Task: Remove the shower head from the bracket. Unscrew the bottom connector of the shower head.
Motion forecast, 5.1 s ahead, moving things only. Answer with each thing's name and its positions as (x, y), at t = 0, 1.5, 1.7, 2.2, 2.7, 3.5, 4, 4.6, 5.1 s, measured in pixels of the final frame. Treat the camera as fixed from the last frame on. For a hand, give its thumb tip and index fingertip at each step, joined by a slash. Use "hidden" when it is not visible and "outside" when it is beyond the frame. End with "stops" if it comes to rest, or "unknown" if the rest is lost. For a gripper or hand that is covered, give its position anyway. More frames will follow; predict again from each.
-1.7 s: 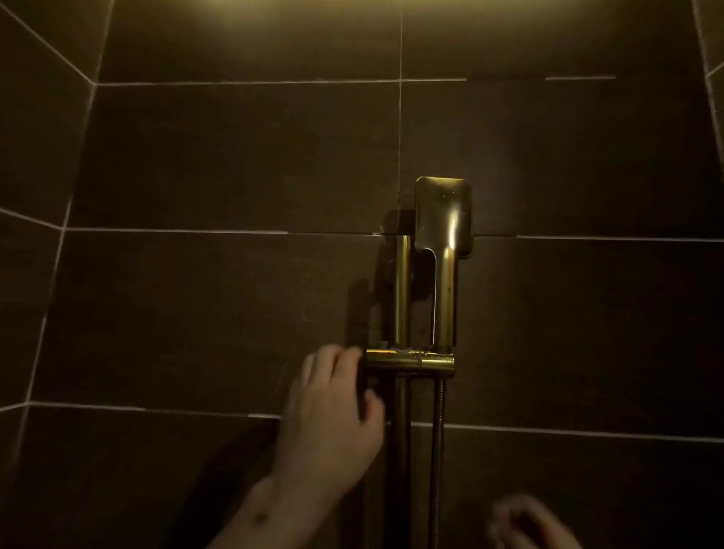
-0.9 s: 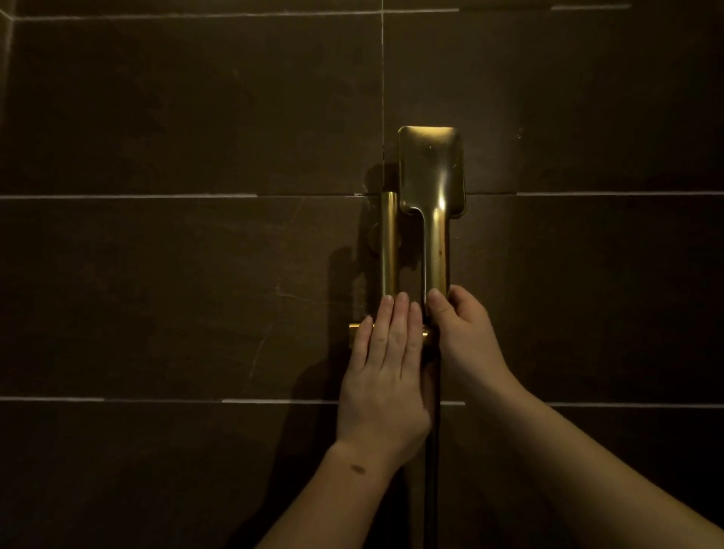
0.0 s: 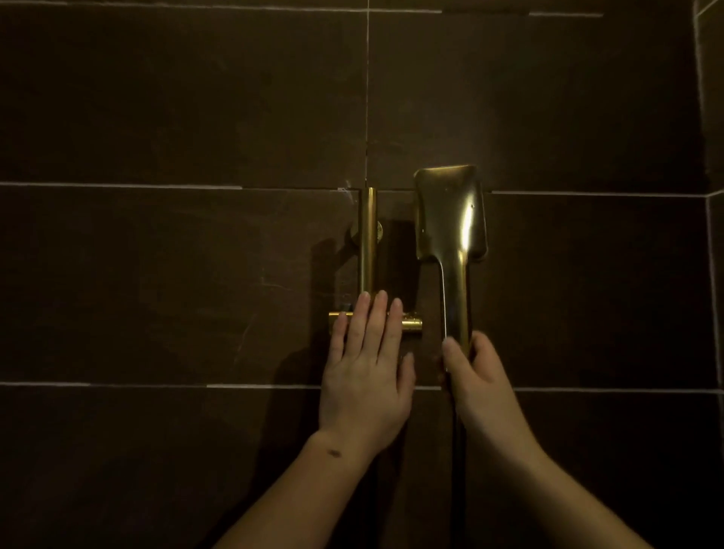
gold handheld shower head: (452, 242) outside outside outside outside outside outside outside outside
left hand: (410, 351)/(394, 300) outside outside outside outside outside outside outside outside

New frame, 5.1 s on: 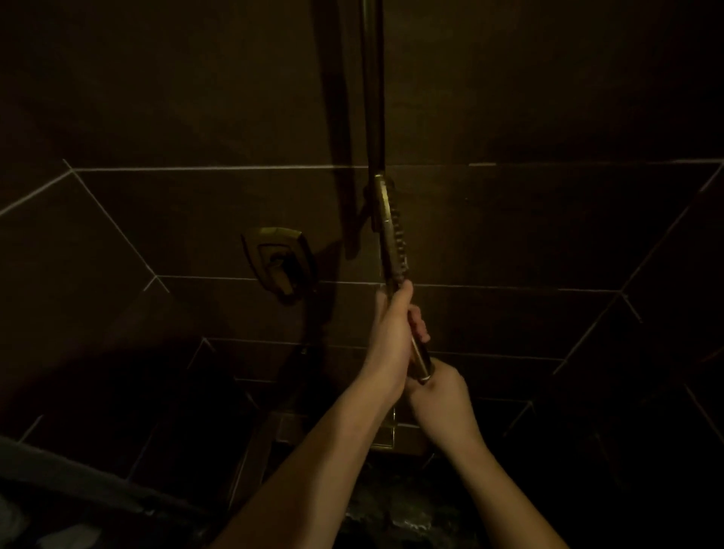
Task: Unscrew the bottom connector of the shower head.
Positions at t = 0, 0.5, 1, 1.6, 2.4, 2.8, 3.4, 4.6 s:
gold handheld shower head: (395, 263) (414, 261) (396, 269) (383, 256) (390, 269) (391, 265) (409, 252) (374, 247)
left hand: (406, 284)/(414, 288) (443, 293)/(432, 276) (433, 285)/(432, 287) (422, 285)/(421, 279) (440, 304)/(409, 342) (440, 284)/(419, 329) (462, 307)/(449, 338) (450, 267)/(452, 294)
right hand: (403, 382)/(397, 380) (409, 392)/(406, 393) (421, 383)/(415, 371) (411, 374)/(403, 371) (371, 399)/(371, 396) (395, 381)/(397, 401) (386, 422)/(418, 424) (406, 378)/(407, 385)

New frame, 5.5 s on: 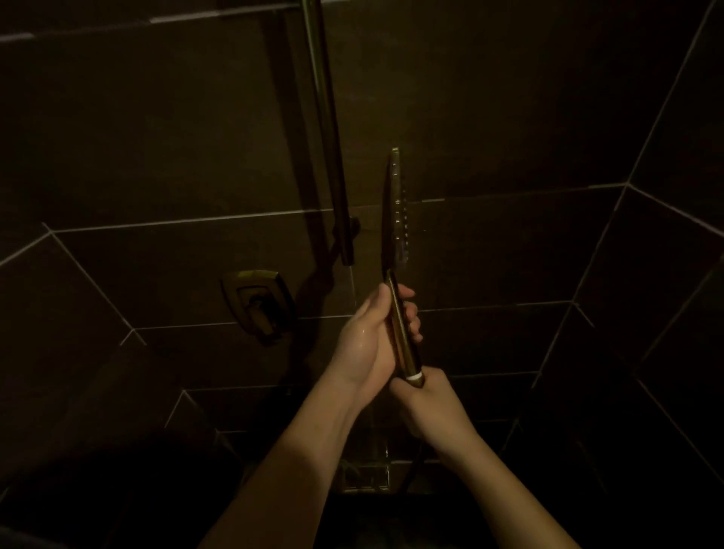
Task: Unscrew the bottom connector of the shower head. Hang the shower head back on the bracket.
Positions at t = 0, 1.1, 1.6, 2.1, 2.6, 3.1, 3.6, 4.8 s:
gold handheld shower head: (396, 249) (335, 225) (308, 213) (260, 195) (259, 179) (259, 189) (281, 211) outside
flexible metal shower hose: (412, 470) (410, 450) (420, 418) (394, 434) (438, 408) (454, 360) (449, 389) (387, 157)
left hand: (391, 286)/(412, 296) (371, 224)/(374, 270) (358, 232)/(358, 240) (309, 208)/(300, 211) (301, 216)/(296, 231) (293, 228)/(286, 235) (300, 249)/(292, 253) outside
right hand: (387, 384)/(387, 390) (364, 357)/(360, 353) (367, 330)/(365, 326) (372, 326)/(370, 319) (393, 313)/(392, 300) (399, 301)/(405, 308) (409, 318)/(415, 318) outside

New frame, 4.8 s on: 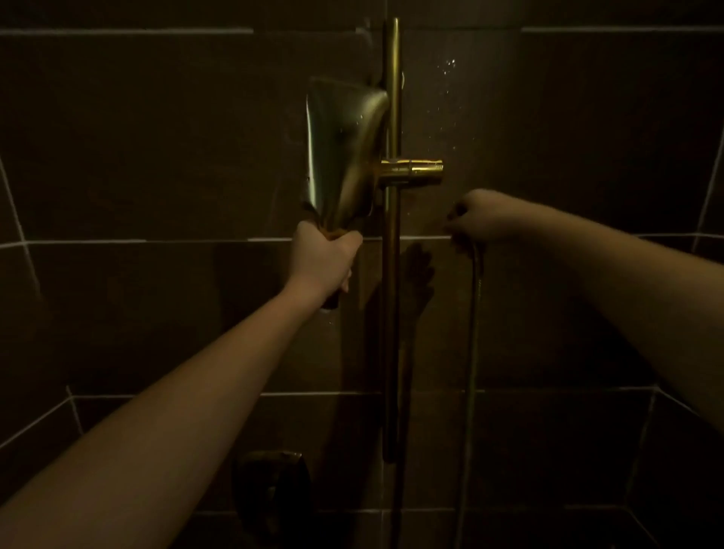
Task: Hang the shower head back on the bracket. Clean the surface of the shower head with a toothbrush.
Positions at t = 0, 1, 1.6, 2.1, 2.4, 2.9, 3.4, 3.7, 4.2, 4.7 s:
gold handheld shower head: (339, 187) (368, 131) (375, 142) (385, 163) (373, 192) (526, 371) outside outside outside outside
flexible metal shower hose: (471, 396) (422, 316) (414, 332) (443, 483) stops
left hand: (352, 241)/(347, 253) (392, 166)/(388, 178) (402, 184)/(402, 199) (417, 211)/(417, 225) (410, 240)/(404, 256) (558, 437)/(540, 454) outside outside outside outside
right hand: (446, 225)/(451, 232) (421, 145)/(420, 152) (425, 160)/(425, 141) (426, 201)/(431, 163) (436, 219)/(444, 178) (646, 442)/(645, 401) unknown

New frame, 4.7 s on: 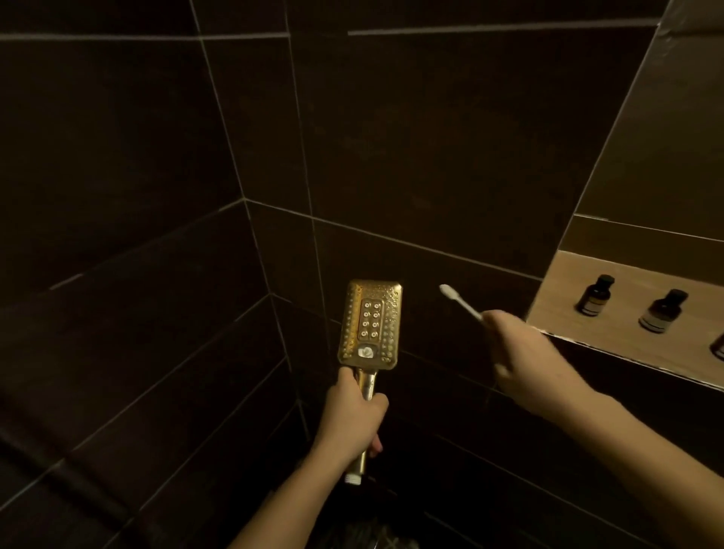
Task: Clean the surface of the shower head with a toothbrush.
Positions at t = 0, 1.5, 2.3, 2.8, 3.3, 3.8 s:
gold handheld shower head: (366, 354) (337, 348) (332, 351) stops
white toothbrush: (477, 315) (349, 348) (360, 329) (335, 369) (343, 368) (343, 368)
left hand: (378, 394)/(368, 376) (343, 393)/(309, 326) (335, 393)/(301, 325) (330, 401)/(300, 334) (332, 393)/(306, 327) (331, 390)/(308, 324)
right hand: (488, 354)/(474, 311) (366, 358)/(335, 320) (379, 341)/(349, 304) (354, 382)/(319, 347) (364, 373)/(330, 336) (369, 378)/(332, 342)

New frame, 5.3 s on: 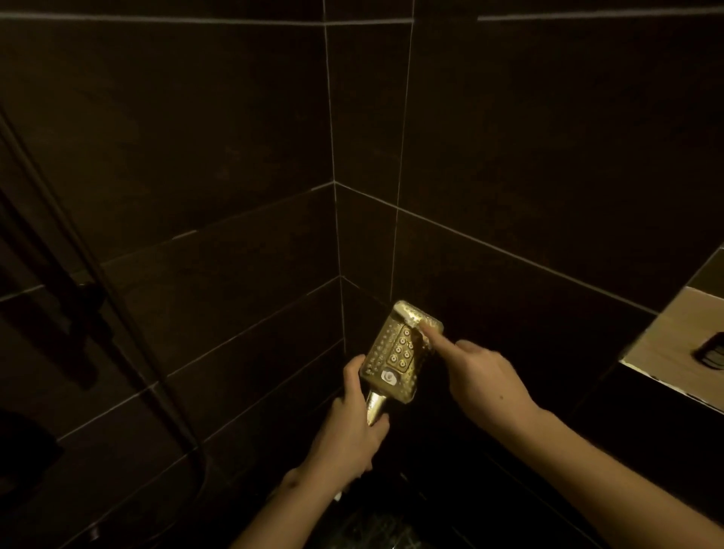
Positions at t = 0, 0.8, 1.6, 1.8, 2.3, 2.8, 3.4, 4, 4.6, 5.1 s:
gold handheld shower head: (390, 374) (389, 385) (400, 401) (401, 401) (395, 406) (386, 412) (388, 415) (387, 409) (378, 404) (373, 398)
white toothbrush: (434, 340) (403, 389) (461, 342) (446, 349) (450, 361) (455, 361) (444, 360) (451, 374) (438, 387) (434, 382)
left hand: (388, 417)/(369, 352) (386, 429)/(366, 365) (402, 445)/(378, 379) (401, 443)/(379, 376) (397, 448)/(376, 382) (388, 456)/(366, 389) (390, 456)/(369, 389) (389, 453)/(368, 389) (382, 448)/(360, 385) (381, 441)/(361, 379)
right hand: (444, 356)/(425, 307) (420, 413)/(395, 365) (474, 382)/(463, 325) (461, 387)/(446, 332) (471, 392)/(454, 340) (476, 392)/(462, 339) (467, 388)/(451, 339) (473, 405)/(460, 352) (463, 416)/(446, 362) (461, 411)/(438, 363)

